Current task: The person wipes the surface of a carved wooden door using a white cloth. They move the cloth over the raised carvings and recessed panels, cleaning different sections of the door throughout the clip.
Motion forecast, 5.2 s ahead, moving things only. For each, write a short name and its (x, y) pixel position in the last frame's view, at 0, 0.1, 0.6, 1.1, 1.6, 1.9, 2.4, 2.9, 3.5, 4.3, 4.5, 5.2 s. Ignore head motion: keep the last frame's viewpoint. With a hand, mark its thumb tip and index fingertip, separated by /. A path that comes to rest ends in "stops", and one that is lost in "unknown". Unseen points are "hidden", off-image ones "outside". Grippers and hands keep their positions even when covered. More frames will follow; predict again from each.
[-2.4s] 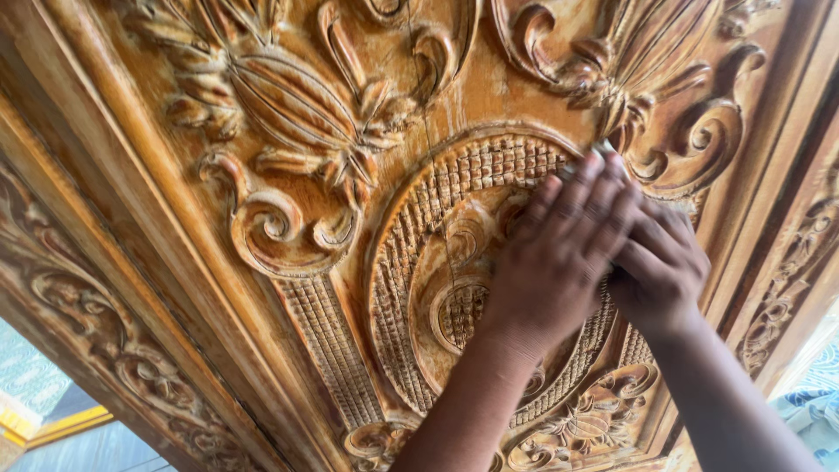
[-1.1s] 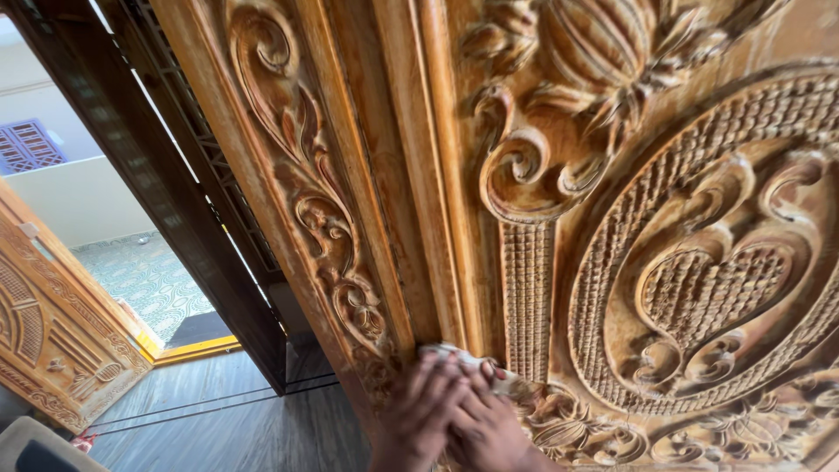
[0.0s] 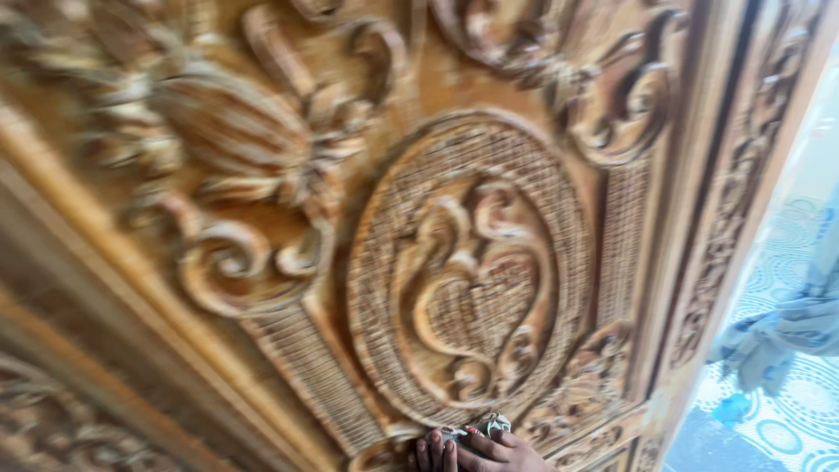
white cleaning cloth: (475, 430) (498, 419) (707, 290) (792, 187) (678, 322) (602, 368) (442, 440) (258, 384) (418, 444) (599, 233) (532, 128) (374, 236)
left hand: (451, 431)/(452, 436) (481, 420)/(484, 425) (690, 326)/(695, 282) (793, 212)/(805, 165) (704, 349)/(709, 318) (611, 392)/(613, 370) (444, 440)/(446, 440) (277, 461)/(229, 446) (412, 461)/outside (576, 219)/(605, 168) (528, 154)/(611, 108) (373, 283)/(343, 234)
right hand: (480, 455)/(455, 449) (511, 442)/(487, 432) (672, 329)/(662, 313) (792, 218)/(785, 178) (654, 368)/(662, 336) (590, 407)/(586, 386) (457, 450)/(441, 434) (291, 455)/(247, 431) (440, 458)/(416, 462) (567, 215)/(606, 179) (526, 130)/(543, 73) (376, 259)/(343, 212)

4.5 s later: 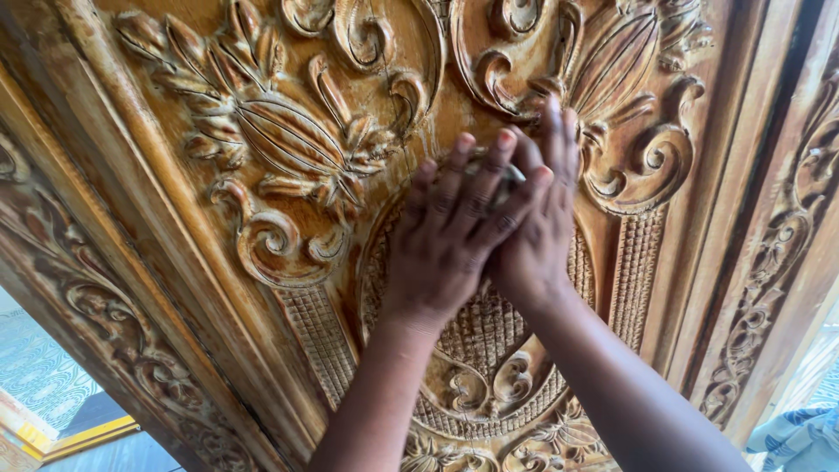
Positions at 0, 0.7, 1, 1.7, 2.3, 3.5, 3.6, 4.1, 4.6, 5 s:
white cleaning cloth: (496, 177) (360, 248) (504, 163) (683, 272) (614, 418) outside outside (464, 450) (597, 389) (511, 432)
left hand: (488, 198)/(539, 172) (356, 286)/(330, 244) (454, 172)/(504, 109) (675, 290)/(739, 266) (597, 441)/(630, 421) outside/(266, 469) outside outside/(450, 458) (569, 434)/(590, 407) (484, 468)/(493, 440)
right hand: (500, 176)/(515, 132) (363, 268)/(338, 227) (501, 165)/(512, 116) (684, 282)/(718, 262) (599, 435)/(619, 416) outside outside outside/(469, 463) (613, 445)/(605, 396) outside/(504, 444)

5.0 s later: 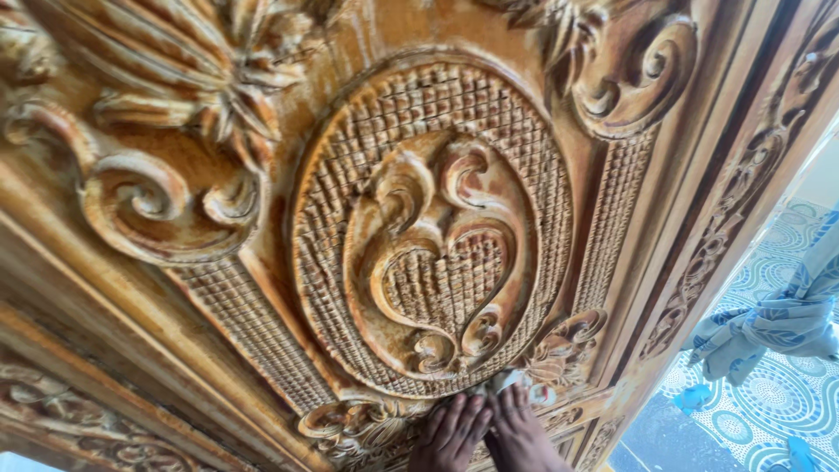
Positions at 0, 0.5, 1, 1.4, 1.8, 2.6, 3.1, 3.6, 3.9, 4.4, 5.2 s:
white cleaning cloth: (498, 387) (377, 413) (447, 415) (562, 355) (565, 358) (389, 341) (387, 311) (342, 349) (323, 344) (339, 323) (242, 152)
left hand: (474, 432)/(483, 404) (350, 462)/(347, 440) (443, 448)/(440, 440) (538, 404)/(556, 373) (540, 405)/(549, 375) (357, 407)/(316, 381) (429, 428)/(320, 319) (397, 442)/(306, 345) (355, 401)/(211, 428) (348, 342)/(282, 316) (323, 264)/(173, 153)
right hand: (488, 435)/(489, 396) (379, 460)/(360, 432) (466, 445)/(447, 435) (583, 386)/(560, 360) (549, 400)/(550, 367) (358, 398)/(318, 366) (420, 375)/(421, 299) (383, 405)/(346, 365) (385, 358)/(384, 327) (377, 341)/(380, 318) (310, 218)/(235, 145)

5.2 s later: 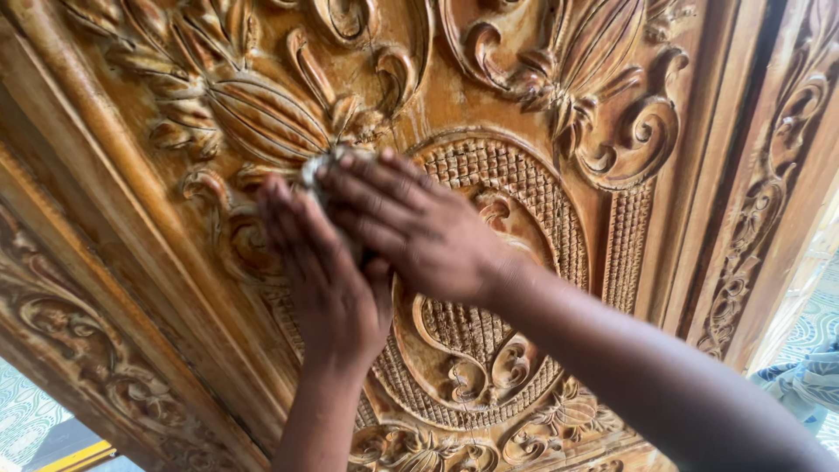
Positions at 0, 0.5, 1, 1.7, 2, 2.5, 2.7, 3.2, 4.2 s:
white cleaning cloth: (334, 197) (552, 110) (651, 212) (538, 391) (455, 413) (366, 403) (397, 431) (501, 431) (445, 454)
left hand: (377, 262)/(305, 195) (518, 125)/(585, 72) (626, 253)/(675, 225) (528, 431)/(544, 400) (454, 455)/(459, 425) (369, 429)/(358, 399) (400, 456)/(393, 430) (493, 456)/(493, 434) outside/(433, 456)
right hand: (366, 240)/(327, 194) (560, 149)/(557, 95) (631, 273)/(641, 239) (536, 432)/(536, 408) (472, 455)/(462, 433) (392, 434)/(372, 408) (417, 457)/(402, 437) (521, 461)/(502, 447) outside/(450, 461)

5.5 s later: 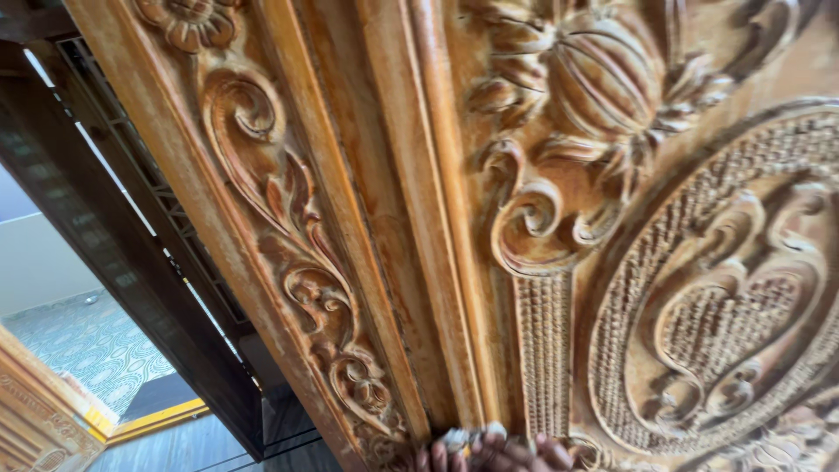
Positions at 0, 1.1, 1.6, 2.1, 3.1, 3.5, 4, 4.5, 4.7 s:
white cleaning cloth: (459, 443) (433, 456) (348, 397) (519, 274) (600, 193) (787, 73) outside (811, 326) (726, 399)
left hand: (461, 441)/(458, 421) outside/(418, 462) (322, 436)/(305, 382) (475, 282)/(503, 216) (599, 258)/(597, 169) (785, 85)/outside outside outside (784, 442)/(806, 444)
right hand: (488, 447)/(479, 439) outside/(435, 455) (377, 420)/(332, 379) (521, 277)/(522, 234) (597, 244)/(618, 168) (824, 91)/outside outside (831, 361)/outside (760, 434)/(795, 403)

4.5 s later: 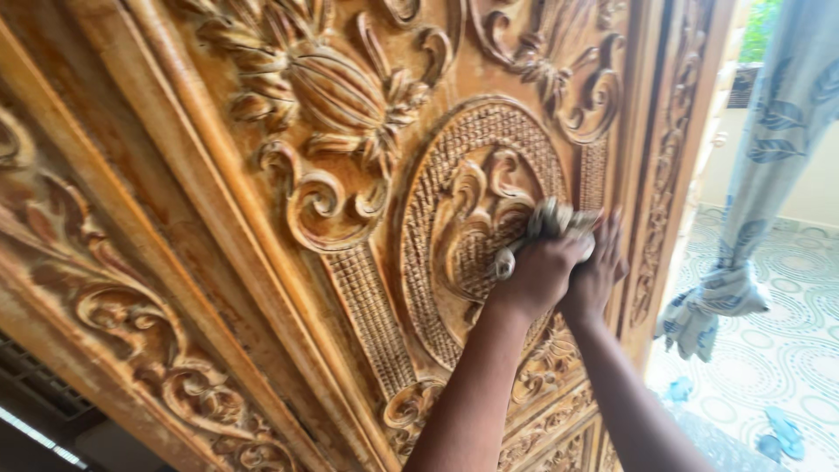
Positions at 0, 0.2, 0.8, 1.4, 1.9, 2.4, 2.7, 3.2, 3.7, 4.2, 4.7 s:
white cleaning cloth: (551, 229) (527, 302) (498, 385) (521, 387) (565, 374) (550, 332) (514, 327) (494, 292) (533, 100) (606, 233) (531, 344)
left hand: (580, 252)/(593, 239) (557, 315)/(569, 311) (472, 327)/(488, 322) (514, 398)/(477, 360) (564, 346)/(564, 354) (547, 341)/(522, 319) (517, 349)/(468, 336) (506, 334)/(489, 286) (500, 118)/(515, 44) (568, 238)/(593, 197) (502, 364)/(514, 332)
right hand: (571, 251)/(605, 216) (557, 319)/(568, 289) (505, 408)/(521, 331) (541, 391)/(543, 350) (554, 408)/(575, 348) (572, 328)/(593, 297) (526, 373)/(528, 326) (485, 348)/(467, 315) (503, 149)/(494, 99) (562, 245)/(564, 216) (494, 386)/(497, 349)

